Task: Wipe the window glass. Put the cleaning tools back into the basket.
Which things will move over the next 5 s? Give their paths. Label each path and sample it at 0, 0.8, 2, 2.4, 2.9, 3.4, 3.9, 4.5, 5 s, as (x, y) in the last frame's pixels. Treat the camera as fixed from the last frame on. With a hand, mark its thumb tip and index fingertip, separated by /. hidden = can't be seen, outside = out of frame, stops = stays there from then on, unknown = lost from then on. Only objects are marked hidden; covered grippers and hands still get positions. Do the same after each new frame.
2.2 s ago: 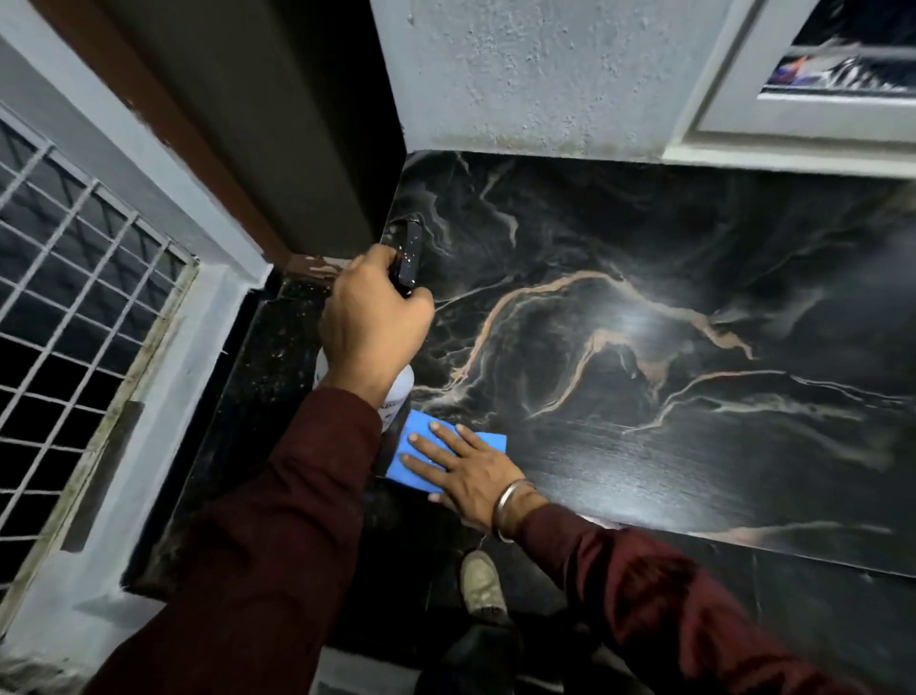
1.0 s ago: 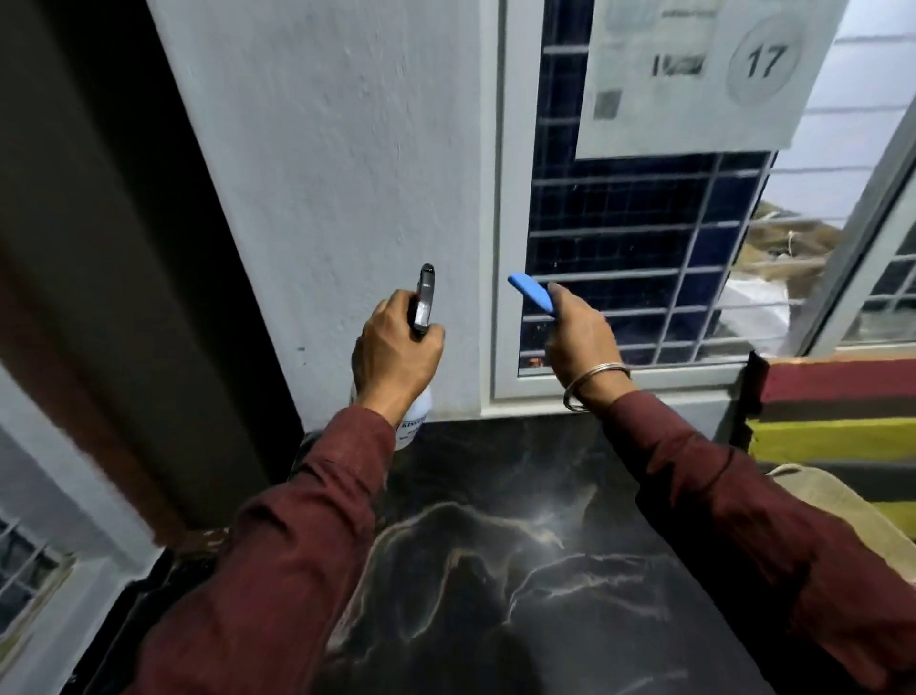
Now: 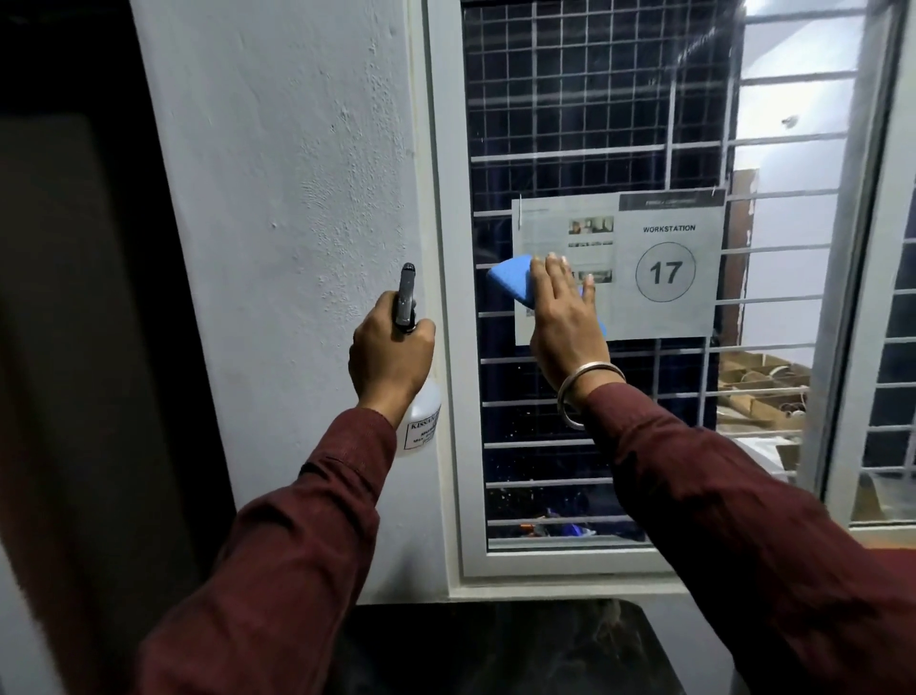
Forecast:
white spray bottle with black trigger: (415, 387) (576, 469) outside outside outside outside outside outside outside
blue cleaning cloth: (518, 281) (716, 375) outside outside outside outside outside outside outside
left hand: (419, 324)/(414, 317) (585, 381)/(591, 393) outside outside/(909, 671) outside outside outside outside (881, 634)/(851, 607)
right hand: (562, 312)/(543, 259) (734, 408)/(741, 392) outside outside outside outside outside outside outside

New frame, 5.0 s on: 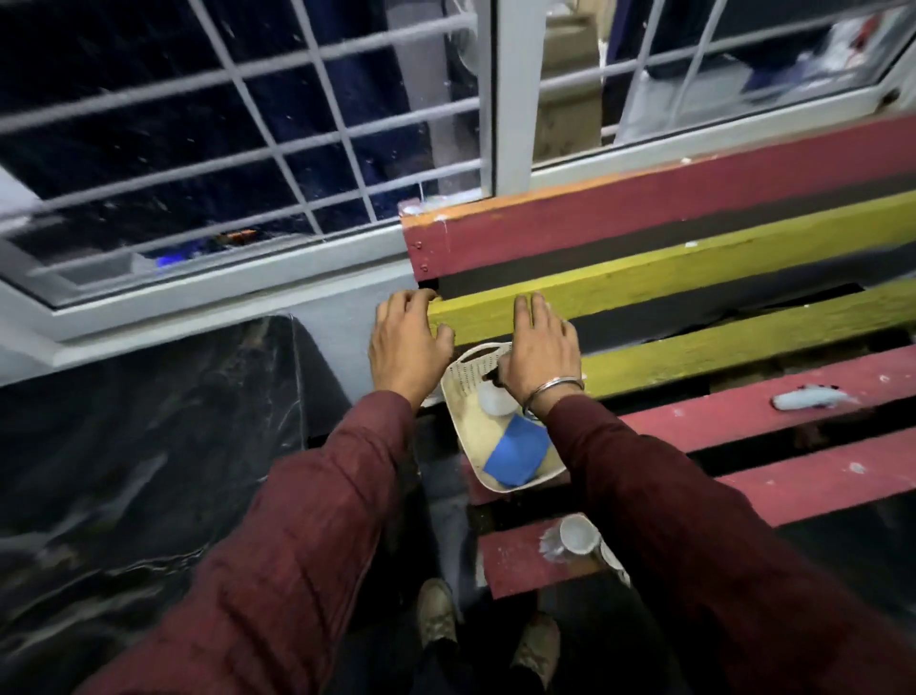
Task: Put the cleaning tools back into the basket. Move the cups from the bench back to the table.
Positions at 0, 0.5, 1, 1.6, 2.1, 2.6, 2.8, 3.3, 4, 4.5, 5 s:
white cup: (577, 537) (577, 537) (577, 537) (577, 537) (581, 540) (576, 535) (565, 538) (397, 492) outside outside outside
white cup: (614, 557) (614, 557) (614, 557) (614, 557) (601, 544) (602, 545) (600, 544) (447, 483) (12, 452) outside outside
left hand: (441, 325)/(429, 297) (322, 322)/(302, 280) (502, 441)/(496, 401) (605, 546)/(599, 505) (598, 561)/(587, 512) (594, 559)/(573, 517) (584, 564)/(560, 523) (422, 511)/(381, 487) outside outside outside
right hand: (508, 357)/(525, 297) (436, 325)/(446, 251) (612, 443)/(609, 421) (662, 548)/(669, 538) (623, 566)/(616, 536) (609, 566)/(614, 534) (596, 566)/(612, 530) (430, 505)/(456, 453) outside/(33, 418) outside/(4, 401) outside

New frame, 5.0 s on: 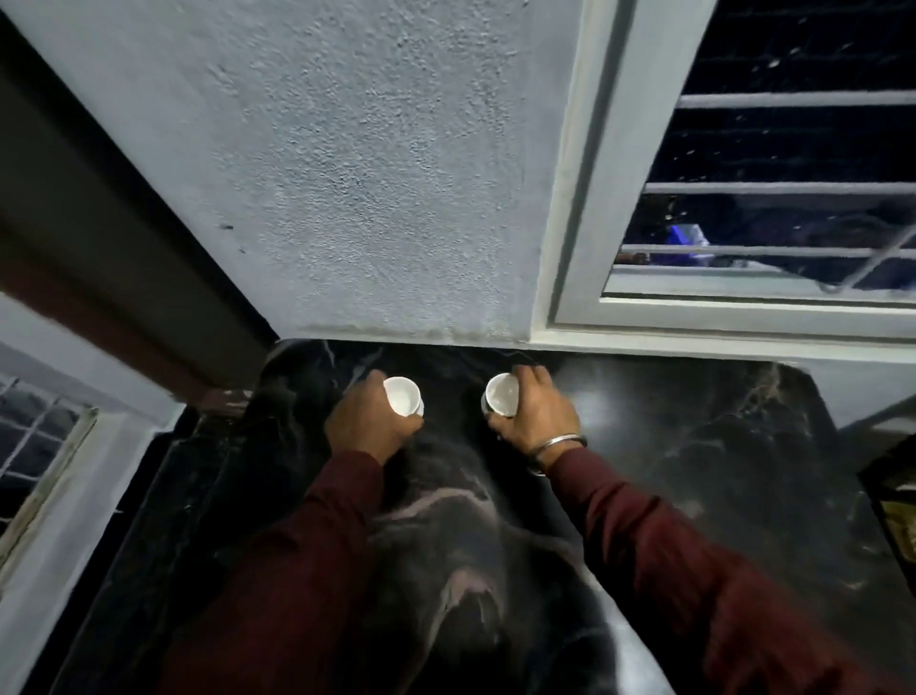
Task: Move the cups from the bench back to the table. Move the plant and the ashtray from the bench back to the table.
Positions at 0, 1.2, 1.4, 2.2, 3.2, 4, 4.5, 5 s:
white cup: (402, 398) (353, 366) stops
white cup: (502, 397) (412, 363) (413, 362) (403, 363) stops
left hand: (424, 408)/(388, 394) (371, 375)/(347, 357) (372, 374)/(344, 358) (469, 396)/(449, 345) outside outside outside outside
right hand: (485, 408)/(512, 382) (393, 376)/(419, 340) (393, 375)/(418, 339) (504, 400)/(536, 336) outside outside outside outside

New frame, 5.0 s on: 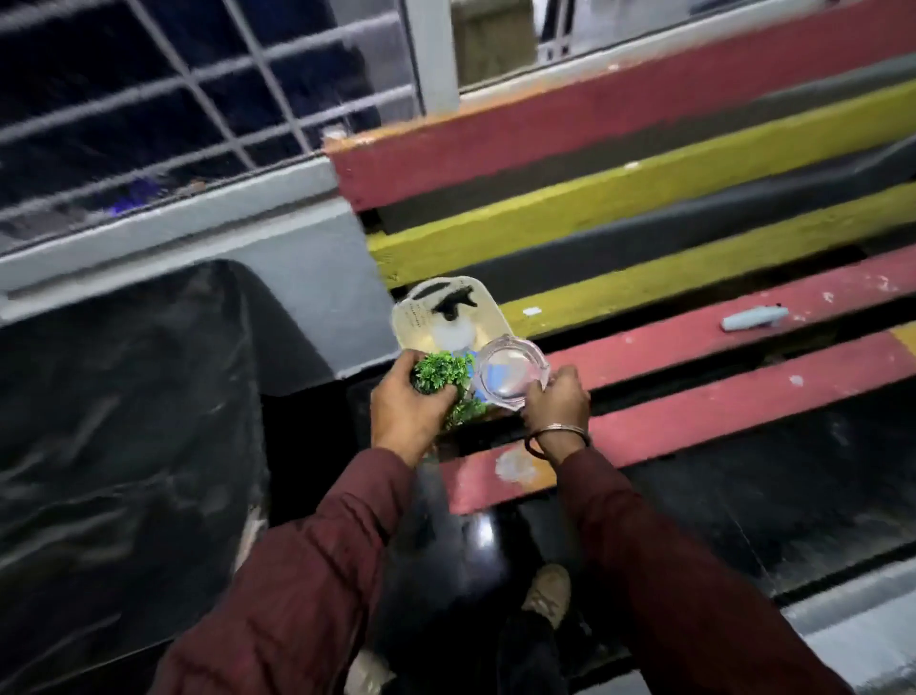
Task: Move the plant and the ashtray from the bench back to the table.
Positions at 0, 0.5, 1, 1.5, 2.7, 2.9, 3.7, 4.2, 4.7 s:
small green potted plant: (447, 383) outside outside outside outside outside outside outside outside
clear glass ashtray: (510, 371) (167, 374) outside outside (77, 344) (76, 343) (40, 341) (67, 326) (69, 319)
left hand: (452, 389)/(438, 369) outside outside outside outside outside outside outside outside
right hand: (534, 384)/(547, 385) (175, 385)/(203, 392) outside/(2, 383) outside/(19, 369) (77, 343)/(104, 340) (73, 339)/(105, 340) (15, 358)/(36, 341) (55, 346)/(59, 344) (58, 340)/(60, 336)

